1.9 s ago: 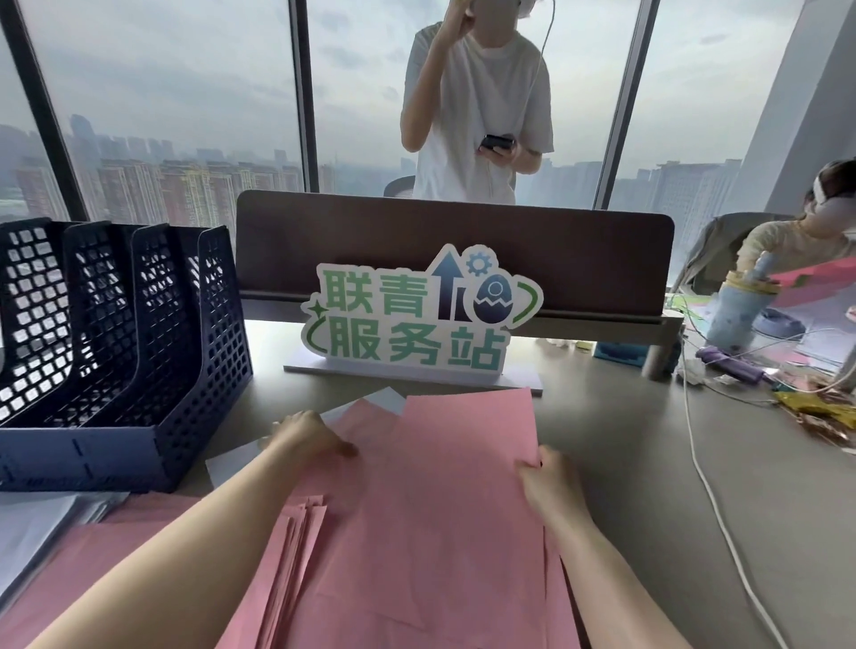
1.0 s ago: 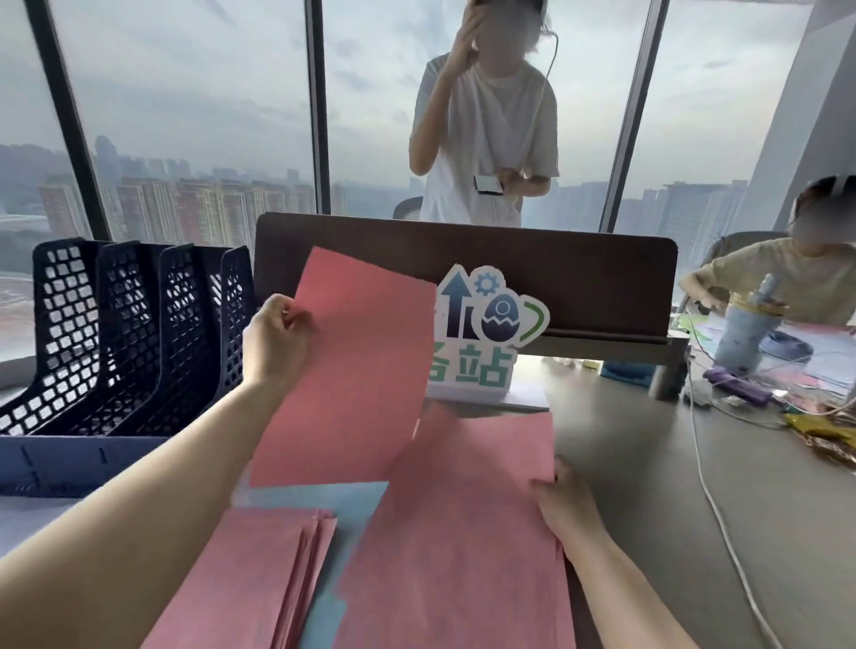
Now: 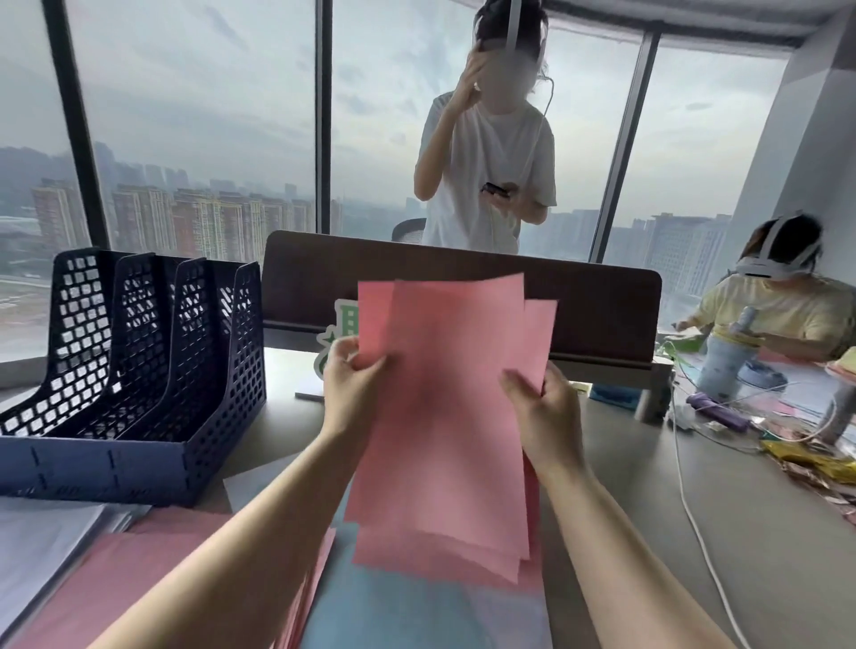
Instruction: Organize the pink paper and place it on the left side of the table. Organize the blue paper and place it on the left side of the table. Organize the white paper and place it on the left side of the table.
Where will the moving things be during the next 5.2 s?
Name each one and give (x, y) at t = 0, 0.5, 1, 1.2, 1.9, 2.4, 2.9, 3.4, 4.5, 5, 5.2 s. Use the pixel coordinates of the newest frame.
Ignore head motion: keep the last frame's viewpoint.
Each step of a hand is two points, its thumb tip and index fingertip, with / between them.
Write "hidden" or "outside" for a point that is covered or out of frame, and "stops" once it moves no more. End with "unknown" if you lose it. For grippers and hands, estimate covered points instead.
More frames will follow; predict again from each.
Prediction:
pink paper sheets: (448, 426) (457, 416) (279, 493) outside outside hidden hidden hidden hidden hidden hidden
blue paper sheet: (388, 609) (388, 609) (388, 609) (388, 609) (388, 609) (373, 592) (421, 434) (25, 478) outside hidden hidden
white paper sheets: (515, 618) (515, 618) (515, 618) (515, 618) (515, 618) (515, 618) (515, 618) (515, 618) (515, 618) (515, 618) (367, 578)
left hand: (398, 362)/(381, 348) (395, 440)/(390, 435) (216, 464)/(233, 454) (58, 618)/(90, 594) (246, 588)/(238, 555) (340, 566)/(334, 541) (329, 470)/(299, 457) outside outside (352, 519)/(342, 482) (394, 541)/(372, 506)
right hand: (504, 371)/(500, 362) (505, 444)/(510, 423) (382, 477)/(382, 498) (280, 588)/(267, 608) (382, 567)/(428, 558) (419, 556)/(431, 546) (490, 439)/(481, 449) (156, 482)/(160, 511) outside (415, 507)/(460, 499) (445, 526)/(493, 509)

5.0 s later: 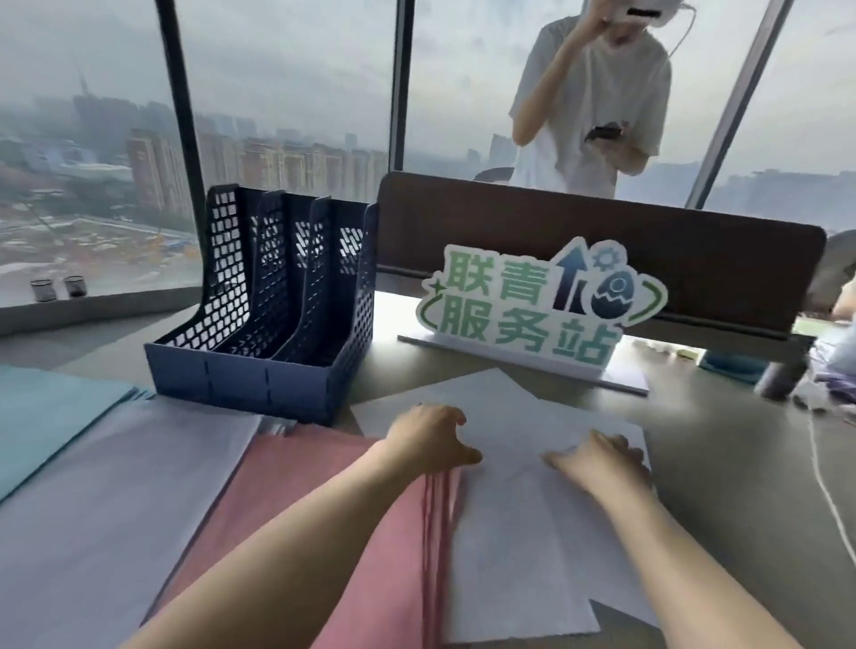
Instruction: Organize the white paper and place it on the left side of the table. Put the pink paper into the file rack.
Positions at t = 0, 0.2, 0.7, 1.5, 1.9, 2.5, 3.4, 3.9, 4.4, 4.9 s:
white paper sheets: (522, 502) (527, 505) (529, 504) (555, 509) (534, 494) (553, 440) (595, 371) (208, 451) (74, 557) (33, 549)
left hand: (479, 454)/(463, 420) (517, 479)/(489, 446) (524, 485)/(502, 446) (607, 493)/(584, 498) (462, 440)/(460, 440) (488, 376)/(443, 370) (523, 382)/(532, 382) (130, 413)/(135, 418) outside/(0, 469) (282, 503)/(286, 469)
right hand: (538, 451)/(577, 450) (567, 473)/(610, 463) (577, 474)/(631, 468) (618, 418)/(602, 439) (581, 480)/(578, 468) (591, 431)/(593, 416) (641, 400)/(629, 378) (320, 443)/(314, 454) (201, 521)/(194, 541) (388, 443)/(417, 434)

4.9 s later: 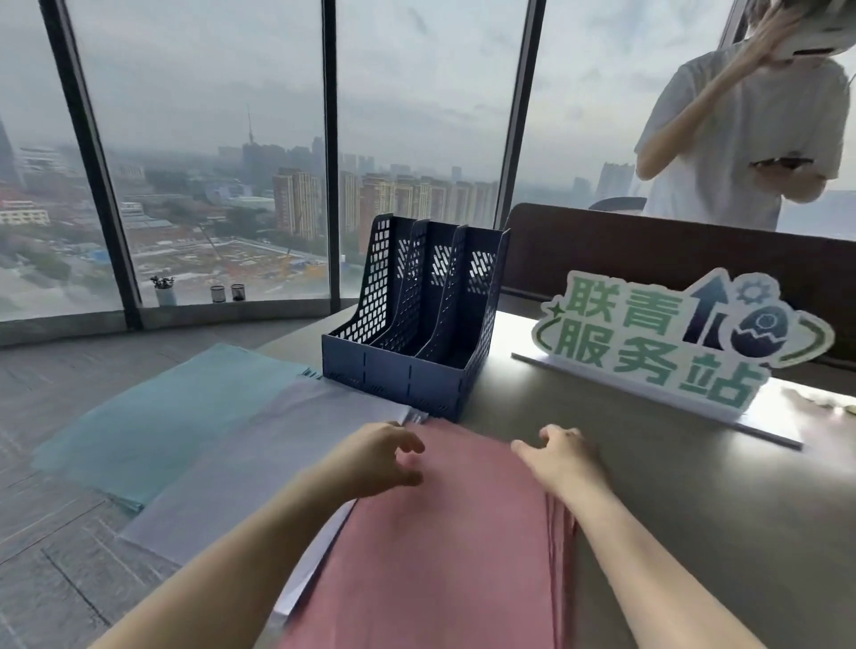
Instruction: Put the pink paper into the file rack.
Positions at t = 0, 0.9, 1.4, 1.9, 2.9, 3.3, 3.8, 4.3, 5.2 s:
pink paper stack: (448, 542) (484, 552) (580, 481) (629, 379) (606, 369) (599, 357) (589, 366) (526, 333) (386, 232)
left hand: (424, 475)/(425, 449) (443, 490)/(440, 450) (491, 401)/(471, 396) (514, 374)/(497, 360) (513, 360)/(480, 326) (499, 357)/(490, 347) (511, 389)/(499, 370) (460, 349)/(446, 350) (375, 318)/(385, 313)
right hand: (513, 443)/(537, 442) (526, 492)/(526, 488) (586, 379)/(583, 361) (631, 333)/(679, 310) (620, 363)/(634, 342) (623, 356)/(631, 349) (598, 389)/(596, 367) (568, 295)/(576, 330) (433, 215)/(433, 220)

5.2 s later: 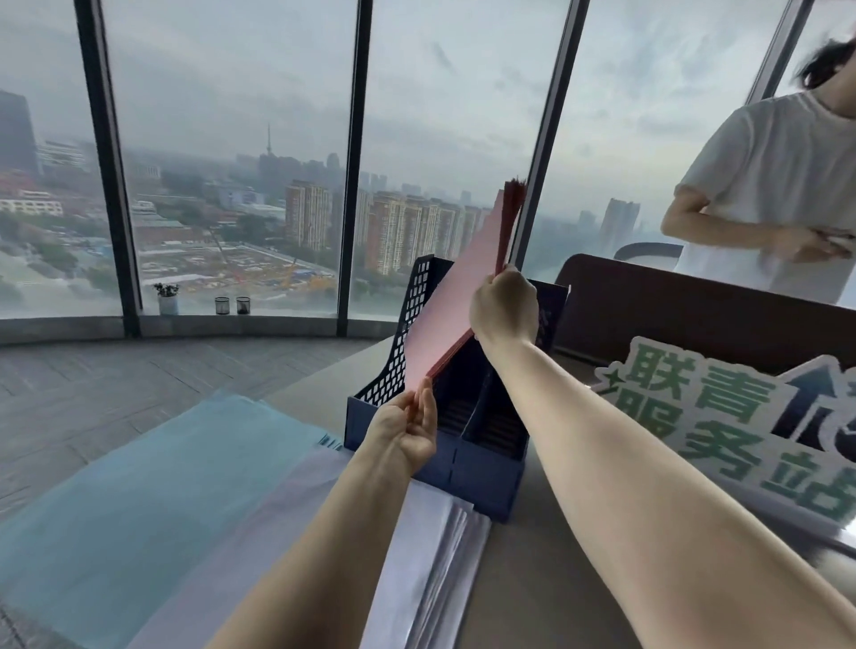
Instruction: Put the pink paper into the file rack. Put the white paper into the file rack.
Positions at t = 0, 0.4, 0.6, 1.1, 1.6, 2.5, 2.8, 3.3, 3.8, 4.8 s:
pink paper stack: (459, 301) (440, 307) (449, 304) (446, 279) (429, 312) (412, 320) stops
white paper stack: (401, 562) (401, 562) (401, 562) (401, 562) (401, 562) outside outside outside (454, 615) (594, 544)
left hand: (418, 387)/(433, 385) (414, 398)/(431, 396) (419, 403)/(432, 402) (405, 388)/(425, 387) (390, 394)/(407, 406) (355, 548)/(333, 509) (359, 548)/(338, 514) (321, 514)/(315, 487) (348, 496)/(331, 513) (478, 497)/(450, 468)
right hand: (503, 274)/(498, 277) (467, 288)/(470, 278) (478, 289)/(484, 274) (456, 285)/(476, 263) (432, 336)/(452, 315) (470, 547)/(473, 562) (455, 544)/(466, 552) (439, 549)/(443, 512) (522, 495)/(522, 453) (596, 481)/(608, 443)

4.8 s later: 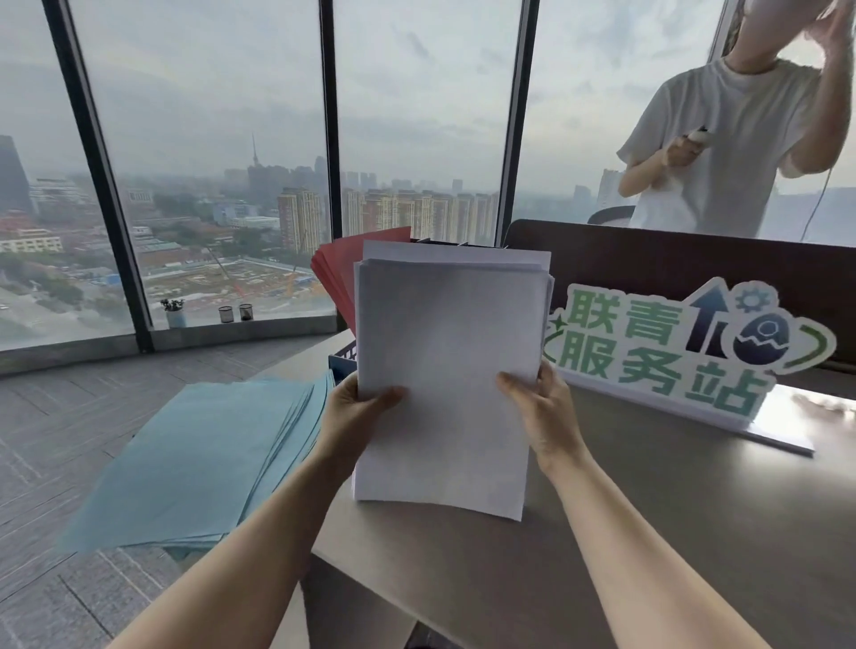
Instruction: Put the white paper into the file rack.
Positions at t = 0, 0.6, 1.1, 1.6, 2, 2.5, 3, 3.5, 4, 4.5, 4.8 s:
white paper stack: (448, 381) (492, 390) (506, 420) (508, 417) (501, 419) (499, 414) (490, 332) (456, 250) (435, 262) (431, 295) (415, 315)
left hand: (409, 394)/(396, 384) (432, 349)/(414, 334) (426, 375)/(411, 358) (431, 382)/(410, 359) (433, 373)/(389, 322) (436, 425)/(423, 407) (410, 376)/(411, 379) (404, 346)/(419, 346) (410, 351)/(433, 350) (409, 362)/(424, 365) (376, 368)/(385, 371)
right hand: (498, 377)/(507, 350) (562, 361)/(575, 351) (595, 409)/(595, 390) (601, 373)/(646, 329) (604, 383)/(609, 355) (581, 428)/(578, 416) (573, 337)/(563, 336) (522, 201)/(510, 209) (467, 219)/(462, 222) (445, 256)/(448, 263) (415, 244)/(417, 248)

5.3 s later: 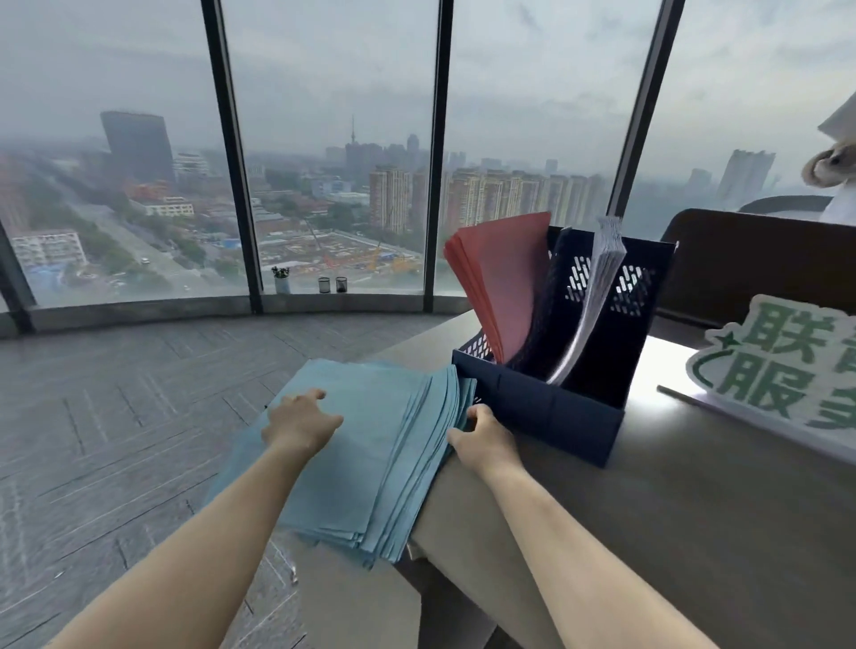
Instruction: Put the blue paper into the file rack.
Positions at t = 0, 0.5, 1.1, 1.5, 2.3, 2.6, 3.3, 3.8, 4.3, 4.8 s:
blue paper stack: (354, 455) (360, 462) (358, 492) (371, 501) (428, 409) (615, 351) (695, 413) (773, 437) (762, 468) (763, 477)
left hand: (337, 421)/(320, 398) (332, 419)/(277, 407) (305, 469)/(306, 455) (319, 480)/(318, 479) (356, 394)/(352, 374) (516, 338)/(520, 342) (624, 437)/(626, 433) (683, 363)/(658, 359) (674, 433)/(628, 398) (642, 394)/(602, 329)
right hand: (451, 430)/(463, 412) (440, 426)/(461, 392) (438, 440)/(447, 428) (456, 457)/(459, 443) (513, 399)/(518, 371) (731, 341)/(735, 323) (772, 425)/(778, 395) outside outside outside

